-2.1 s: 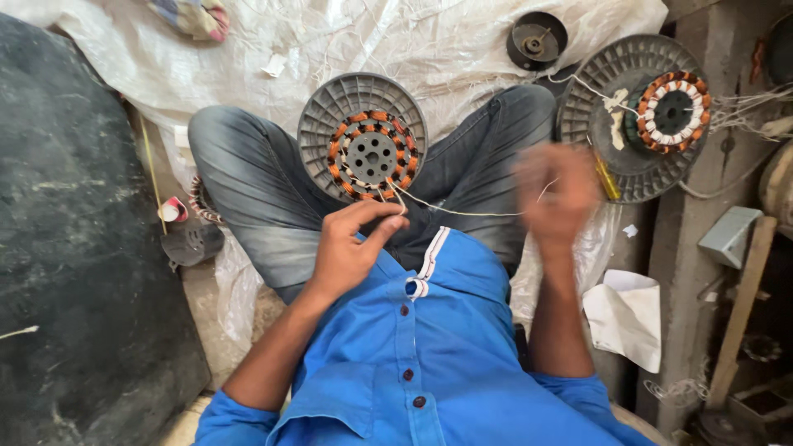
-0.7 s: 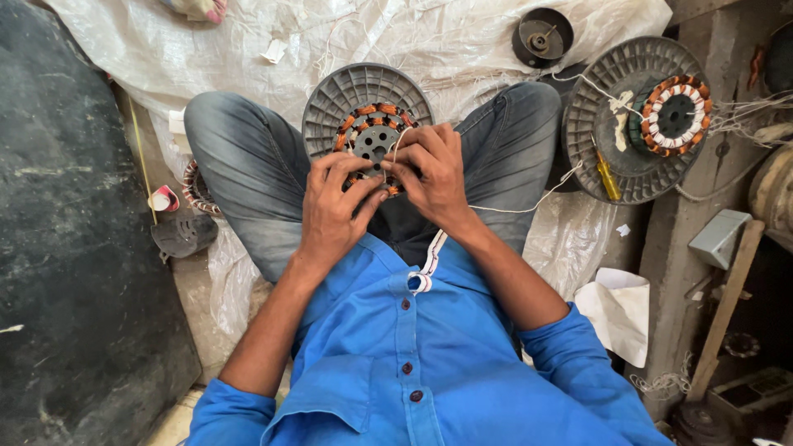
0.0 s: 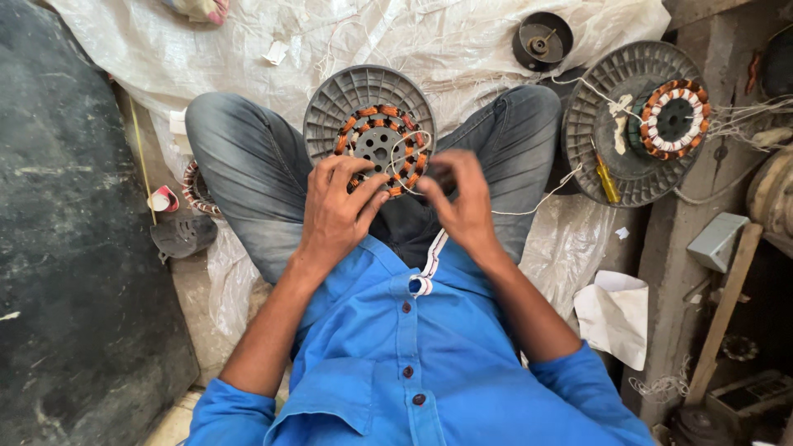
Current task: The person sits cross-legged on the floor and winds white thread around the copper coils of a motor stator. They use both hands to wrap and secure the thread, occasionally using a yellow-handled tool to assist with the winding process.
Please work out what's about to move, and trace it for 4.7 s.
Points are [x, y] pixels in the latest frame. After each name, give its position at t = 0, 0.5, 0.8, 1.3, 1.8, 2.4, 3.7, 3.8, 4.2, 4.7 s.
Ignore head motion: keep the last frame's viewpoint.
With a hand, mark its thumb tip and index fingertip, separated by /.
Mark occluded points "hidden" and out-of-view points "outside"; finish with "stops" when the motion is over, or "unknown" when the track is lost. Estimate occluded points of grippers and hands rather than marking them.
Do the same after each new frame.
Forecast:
white thread: [421, 161] [431, 210] [442, 223] [445, 228] [449, 234] [454, 227] [411, 231] [407, 243] [416, 233] [414, 230]
left hand: [385, 196]/[384, 177] [385, 196]/[382, 176] [391, 204]/[386, 174] [382, 203]/[388, 176] [381, 203]/[388, 176] [387, 213]/[399, 202] [403, 224]/[398, 214] [398, 218]/[393, 205] [405, 229]/[397, 223] [402, 225]/[396, 217]
right hand: [419, 182]/[432, 159] [461, 244]/[463, 216] [397, 206]/[400, 202] [395, 220]/[395, 211] [382, 225]/[392, 218] [395, 236]/[408, 222] [438, 211]/[429, 204] [446, 202]/[437, 196] [450, 214]/[439, 216] [431, 226]/[435, 191]

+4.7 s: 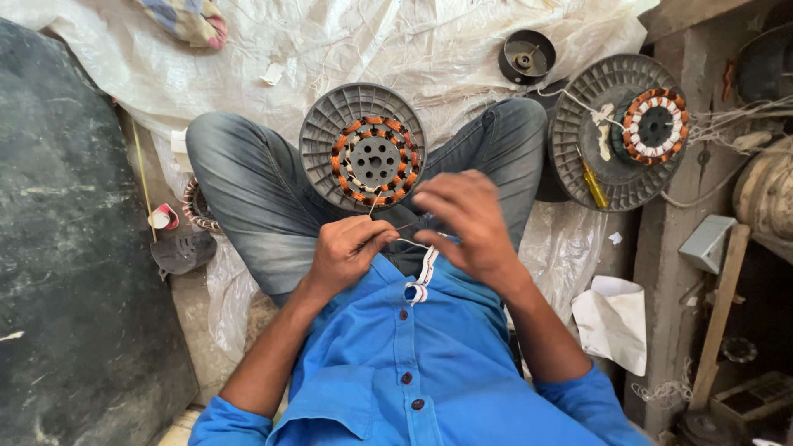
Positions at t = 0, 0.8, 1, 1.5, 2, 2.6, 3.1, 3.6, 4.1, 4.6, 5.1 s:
white thread: [406, 240] [403, 244] [403, 245] [402, 241] [407, 243] [412, 242] [350, 240] [404, 194] [438, 196] [451, 199] [440, 189]
thin wire needle: [408, 224] [389, 198] [396, 175] [394, 177] hidden hidden hidden hidden hidden hidden hidden
left hand: [394, 236]/[388, 228] [370, 217]/[373, 222] [374, 223]/[370, 222] [376, 222]/[372, 222] [380, 221]/[372, 209] [384, 206]/[381, 197] [401, 242]/[403, 234] [378, 221]/[388, 223] [357, 204]/[379, 207] [339, 169]/[358, 172] [378, 211]/[370, 193]
right hand: [423, 236]/[425, 202] [408, 190]/[414, 191] [416, 162]/[421, 163] [406, 161]/[412, 164] [388, 153]/[398, 151] [381, 170]/[386, 156] [388, 272]/[378, 259] [546, 161]/[523, 168] [555, 167]/[555, 163] [383, 214]/[381, 203] [395, 217]/[399, 209]

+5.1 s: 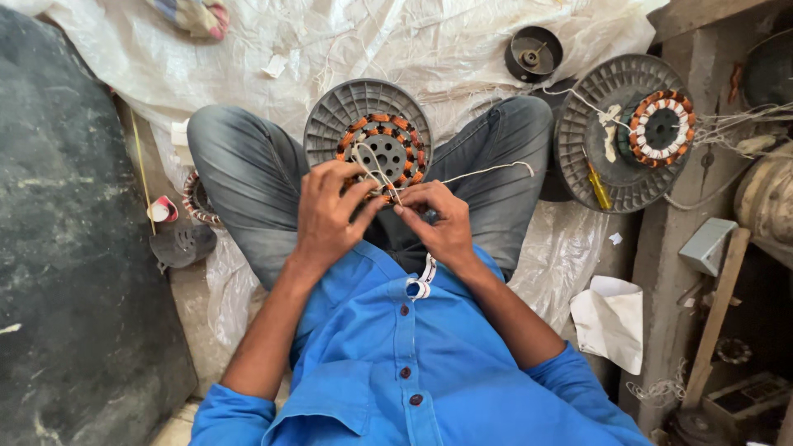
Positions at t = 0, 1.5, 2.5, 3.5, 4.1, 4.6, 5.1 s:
white thread: [444, 182] [455, 178] [422, 184] [435, 205] stops
right hand: [398, 209]/[402, 202] [382, 195]/[383, 187] [426, 151]/[449, 125] [448, 166]/[459, 139] [442, 130]/[446, 122] [455, 161]/[459, 160] [438, 123]/[441, 122]

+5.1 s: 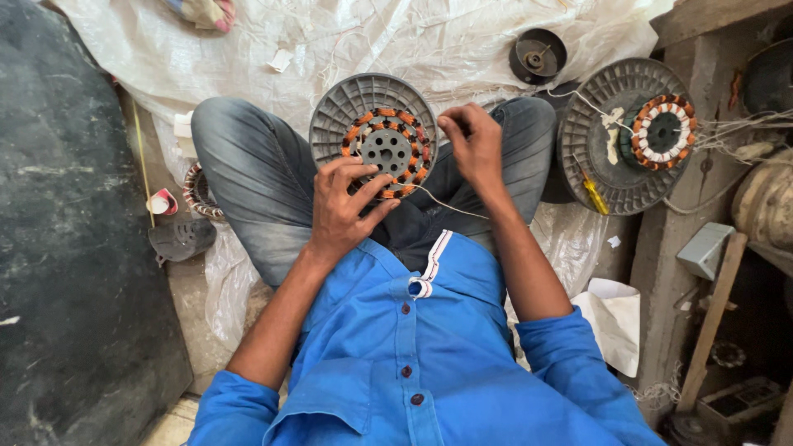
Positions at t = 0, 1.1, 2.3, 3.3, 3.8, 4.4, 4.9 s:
white thread: [444, 204] [431, 235] [504, 244] [405, 235] [404, 238] [405, 231] [407, 231]
thin wire needle: hidden hidden hidden [391, 205] [410, 205] [395, 208] [390, 180]
left hand: [396, 205]/[388, 180] [394, 203]/[388, 178] [407, 260]/[403, 253] [388, 227]/[385, 199] [393, 240]/[394, 216] [386, 218]/[389, 215] [385, 217]/[388, 214]
right hand: [443, 121]/[446, 120] [397, 255]/[393, 243] [679, 229]/[668, 230] [417, 210]/[405, 192] [427, 207]/[421, 188] [410, 216]/[411, 208] [406, 173]/[409, 168]

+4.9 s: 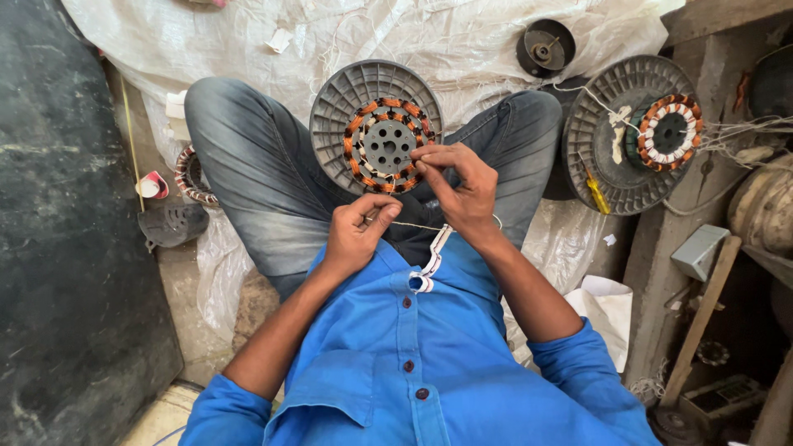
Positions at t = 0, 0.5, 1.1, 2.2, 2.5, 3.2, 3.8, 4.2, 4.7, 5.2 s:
white thread: [419, 225] [420, 227] [421, 226] [365, 222] [363, 212] [469, 187] [441, 174] [409, 165] [394, 136] [394, 134]
left hand: [396, 210]/[398, 206] [397, 211]/[398, 206] [396, 207]/[396, 198] [411, 242]/[412, 237] [396, 224]/[406, 224] [386, 195]/[404, 213] [373, 120]/[370, 108] [385, 193]/[381, 173] [383, 194]/[389, 176] [384, 194]/[393, 176]
right hand: [421, 166]/[425, 161] [415, 167]/[422, 164] [408, 152]/[411, 144] [429, 214]/[406, 196] [460, 195]/[460, 200] [408, 212]/[400, 200] [409, 197]/[409, 188] [395, 180]/[396, 170] [392, 165]/[392, 155] [392, 161]/[395, 153]

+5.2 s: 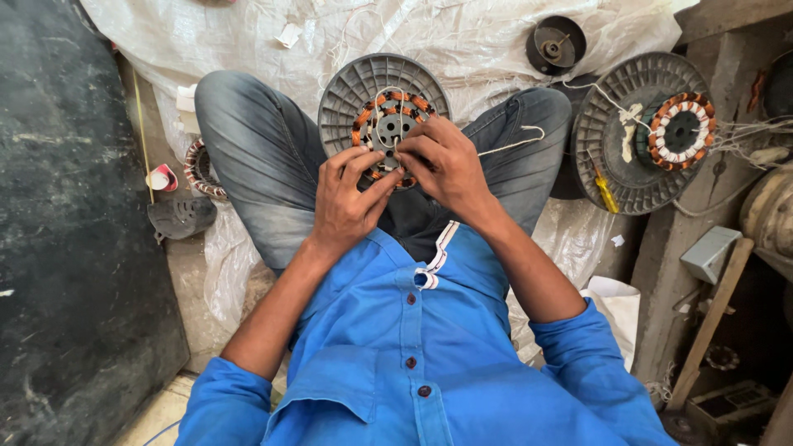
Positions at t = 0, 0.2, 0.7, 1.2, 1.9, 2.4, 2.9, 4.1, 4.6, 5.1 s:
white thread: [403, 130] [403, 131] [443, 191] [468, 190] [466, 215] [469, 213] [474, 210] [549, 244] [459, 235] [425, 227]
left hand: [390, 190]/[400, 172] [390, 188]/[398, 168] [404, 196]/[395, 167] [401, 195]/[394, 170] [387, 197]/[391, 171] [391, 191]/[391, 165] [396, 192]/[397, 168] [423, 244]/[415, 236] [422, 219]/[416, 190] [418, 222]/[416, 201]
right hand: [400, 158]/[403, 149] [401, 157]/[404, 147] [472, 215]/[465, 208] [522, 199]/[544, 170] [398, 219]/[394, 211] [401, 224]/[399, 216] [403, 226]/[403, 217] outside [532, 179]/[522, 175] [432, 200]/[440, 188]

